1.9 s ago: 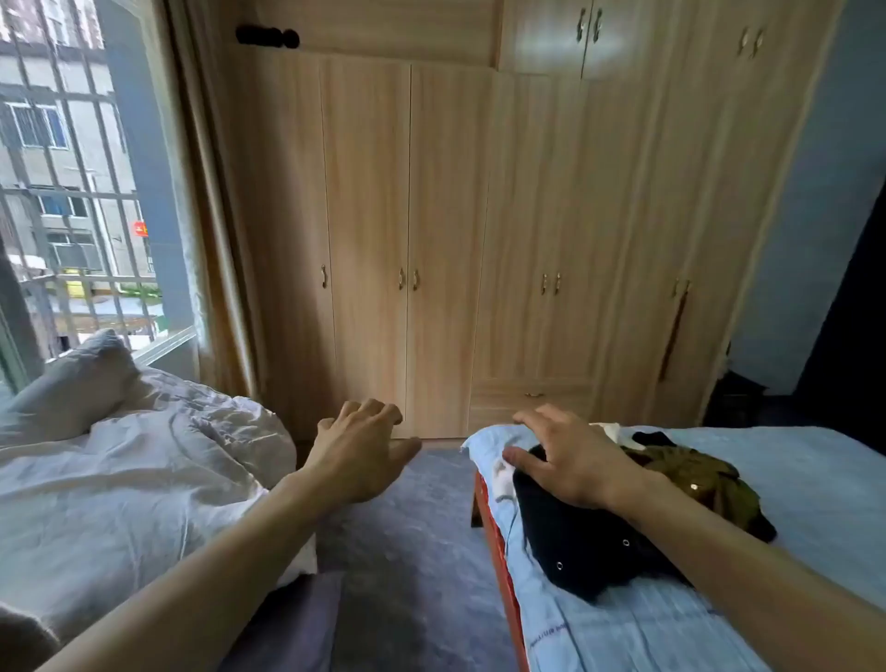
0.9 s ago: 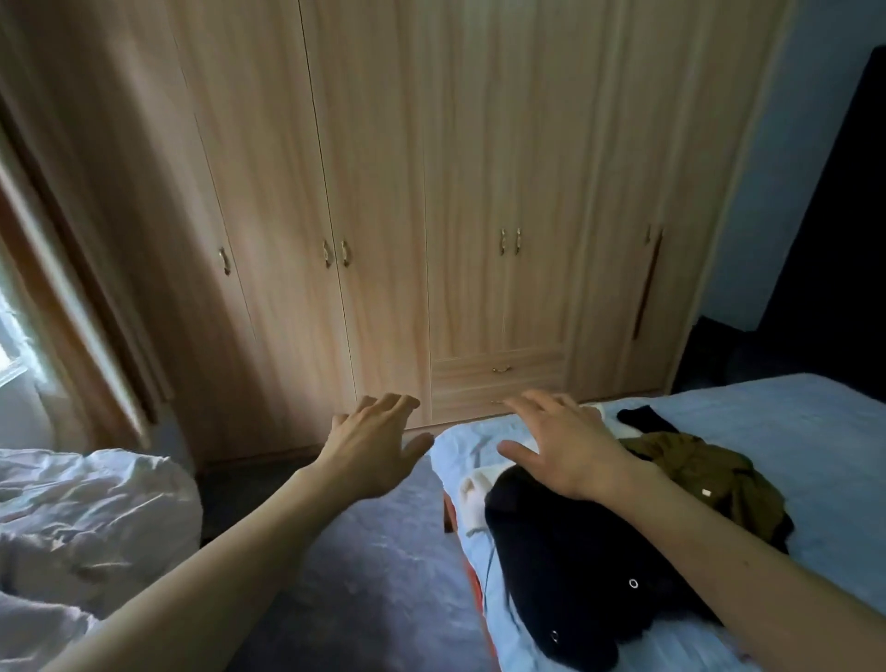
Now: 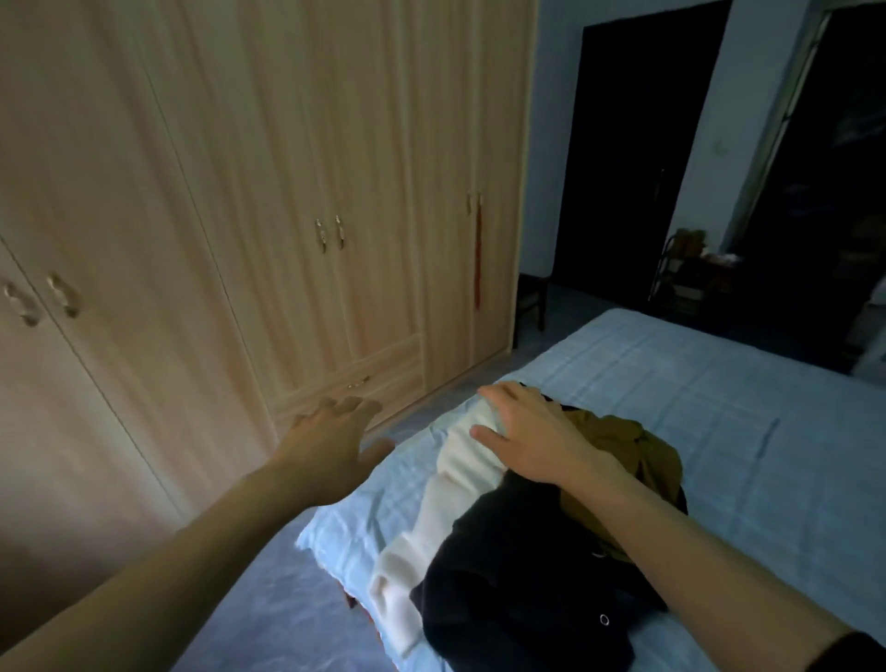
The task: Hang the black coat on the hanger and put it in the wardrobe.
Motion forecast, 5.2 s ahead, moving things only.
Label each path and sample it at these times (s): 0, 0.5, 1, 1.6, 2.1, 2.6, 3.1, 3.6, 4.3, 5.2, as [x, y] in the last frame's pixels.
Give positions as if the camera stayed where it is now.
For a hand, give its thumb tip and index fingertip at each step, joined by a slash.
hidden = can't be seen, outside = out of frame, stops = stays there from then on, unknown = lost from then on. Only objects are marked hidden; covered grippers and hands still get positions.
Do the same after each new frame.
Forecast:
black coat on teal hanger: [512, 589] [512, 589] [512, 589] [512, 589] [512, 589] [512, 589] [483, 609] [471, 615] [470, 595] [595, 533]
left hand: [394, 435]/[383, 399] [445, 379]/[440, 368] [465, 357]/[472, 352] [531, 412]/[544, 395] [543, 417]/[557, 405] [556, 485]/[582, 473] [542, 535]/[578, 532] [527, 547]/[552, 545] [536, 528]/[561, 524] [641, 377]/[656, 377]
right hand: [470, 423]/[478, 385] [506, 382]/[521, 363] [531, 381]/[555, 376] [610, 461]/[647, 453] [609, 462]/[641, 456] [577, 510]/[609, 516] [537, 527]/[574, 551] [517, 550]/[547, 548] [530, 538]/[558, 517] [649, 420]/[678, 403]

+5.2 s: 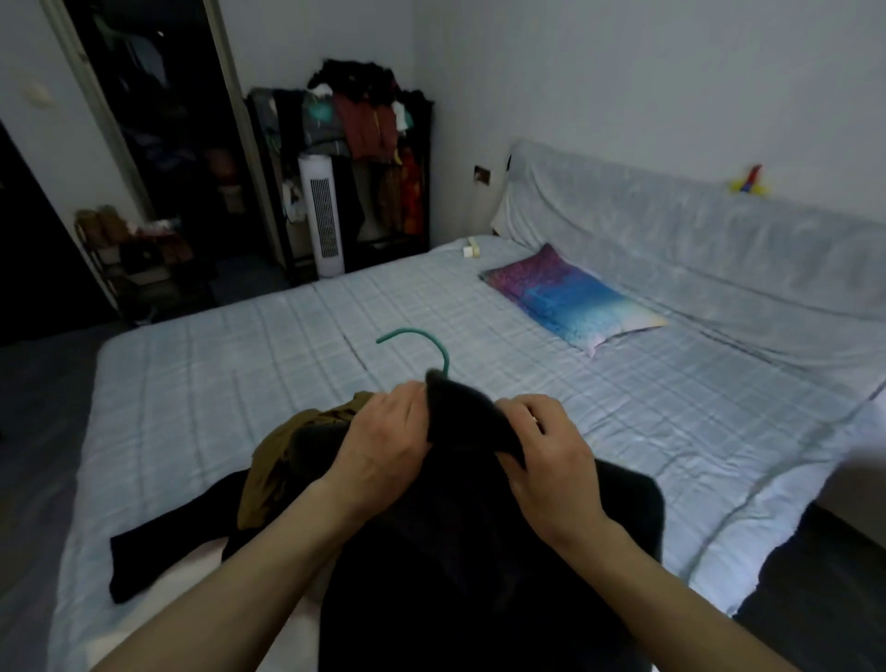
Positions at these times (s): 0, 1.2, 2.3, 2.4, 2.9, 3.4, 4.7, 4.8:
black coat on teal hanger: [464, 568] [768, 315] [762, 99] [677, 182] [594, 322] [599, 359] [622, 410] [608, 414]
left hand: [426, 410]/[431, 395] [565, 232]/[615, 192] outside outside [461, 287]/[441, 120] [463, 270]/[455, 205] [490, 316]/[458, 287] [472, 314]/[447, 290]
right hand: [495, 443]/[498, 403] [679, 230]/[686, 199] outside [557, 20]/outside [516, 186]/[521, 154] [520, 200]/[525, 168] [528, 242]/[549, 213] [517, 247]/[545, 216]

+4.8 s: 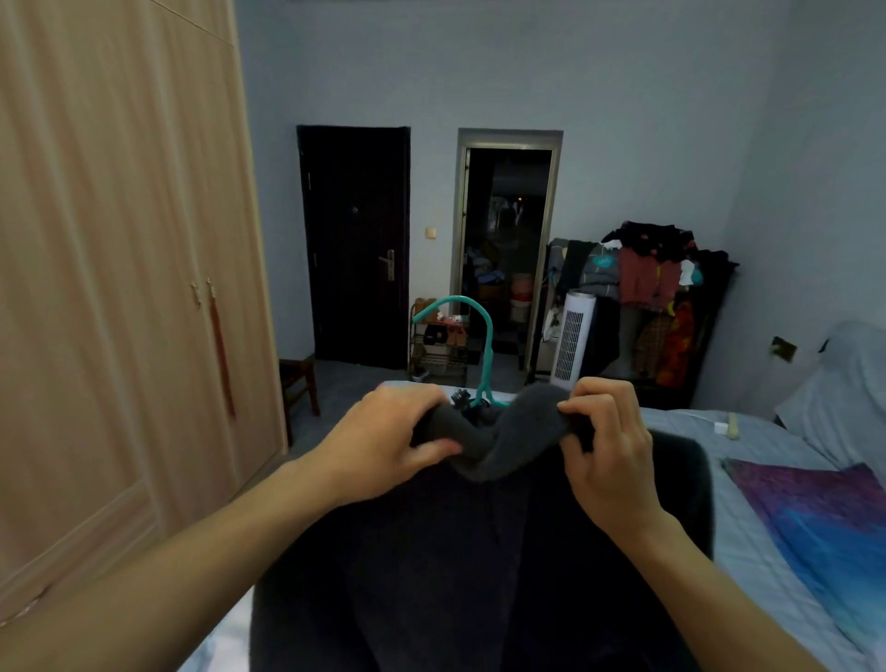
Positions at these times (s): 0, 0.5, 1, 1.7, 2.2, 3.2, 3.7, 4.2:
black coat on teal hanger: [473, 568] [484, 564] [457, 559] [418, 579] [393, 598] hidden hidden hidden
left hand: [461, 446]/[456, 422] [446, 430]/[441, 397] [427, 429]/[418, 402] [367, 444]/[350, 420] [329, 449]/[310, 422] unknown
right hand: [566, 419]/[572, 401] [521, 426]/[515, 389] [516, 445]/[526, 403] [493, 450]/[499, 409] [479, 441]/[493, 404] unknown

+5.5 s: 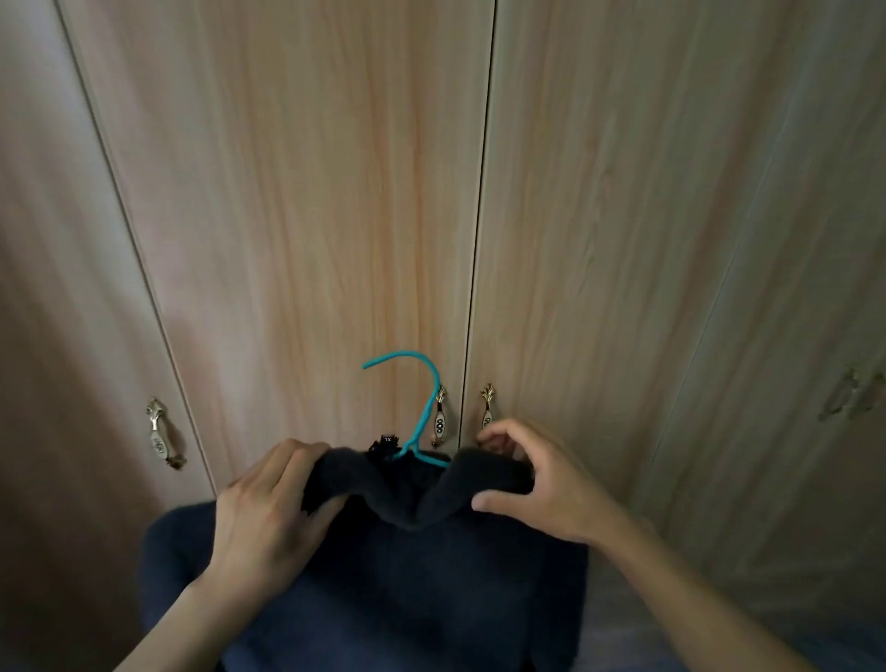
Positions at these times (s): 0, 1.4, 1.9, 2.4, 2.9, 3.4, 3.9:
black coat on teal hanger: [395, 589] outside outside outside outside outside outside
wooden wardrobe door with brass handle: [588, 346] [624, 397] [701, 424] [879, 446] outside outside outside
left hand: [342, 481]/[328, 454] [347, 555]/[336, 522] [459, 626]/[440, 578] outside/[646, 624] [768, 656]/[717, 583] [707, 606]/[660, 548] [631, 550]/[588, 498]
right hand: [472, 496]/[478, 444] [505, 478]/[506, 443] [645, 583]/[619, 523] outside outside outside/[873, 624] [787, 601]/[823, 561]

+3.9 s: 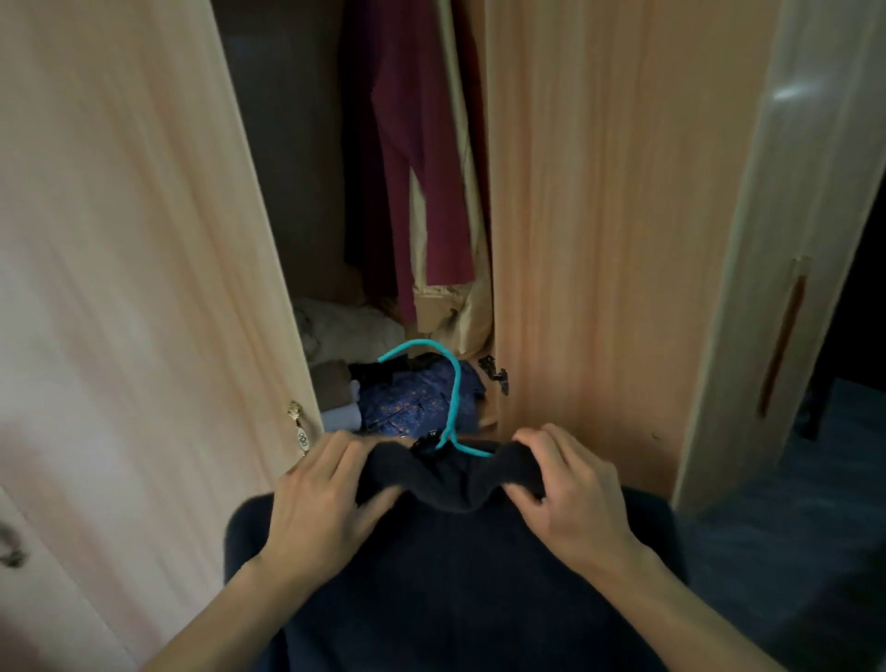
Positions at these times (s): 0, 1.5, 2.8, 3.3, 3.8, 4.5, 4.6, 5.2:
black coat on teal hanger: [450, 589] [414, 479] [278, 661] outside outside outside outside [261, 556]
wooden wardrobe door with brass handle: [145, 360] [104, 320] outside outside hidden hidden hidden hidden
left hand: [398, 476]/[375, 450] [300, 342]/[309, 285] [61, 559]/[12, 519] outside outside outside outside [120, 393]/[86, 330]
right hand: [506, 475]/[519, 439] [466, 400]/[481, 366] [324, 481]/[336, 438] [163, 549]/[188, 497] outside outside/[46, 513] [8, 567]/[78, 496] [378, 361]/[379, 289]

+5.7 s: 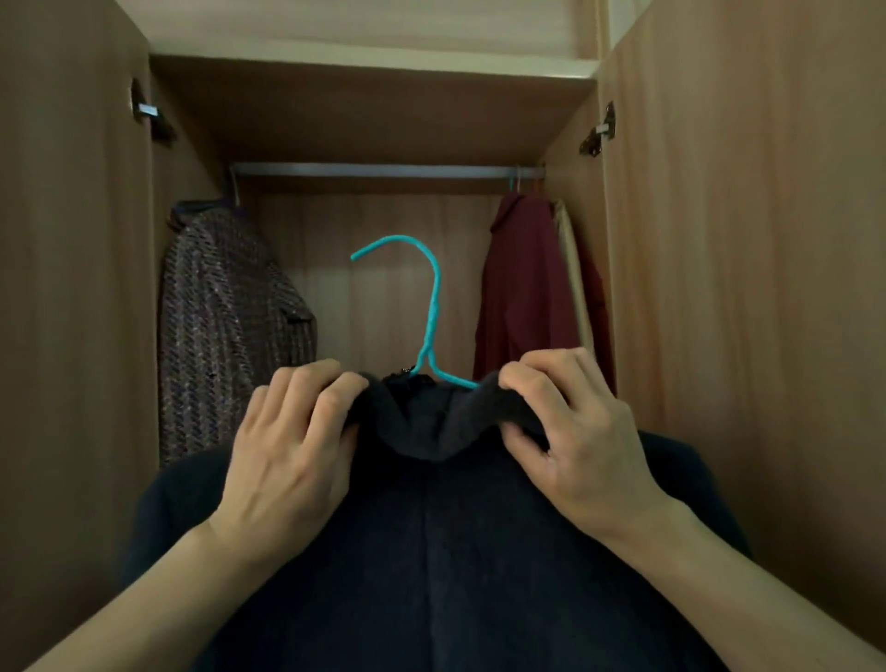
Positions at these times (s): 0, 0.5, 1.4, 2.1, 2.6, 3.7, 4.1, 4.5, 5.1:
black coat on teal hanger: [436, 561] [354, 417] [436, 316] [449, 291] [476, 268] [520, 305] [531, 310] [497, 327] [497, 327]
left hand: [347, 415]/[354, 377] [336, 313]/[335, 285] [400, 250]/[401, 231] [422, 224]/[423, 206] [449, 209]/[449, 194] [501, 250]/[486, 231] [518, 265]/[502, 246] [517, 346]/[505, 324] [496, 371]/[464, 349]
right hand: [510, 412]/[505, 371] [447, 314]/[438, 282] [466, 254]/[465, 231] [475, 221]/[472, 201] [491, 201]/[483, 183] [496, 256]/[490, 225] [502, 273]/[494, 232] [510, 341]/[501, 301] [506, 369]/[505, 333]

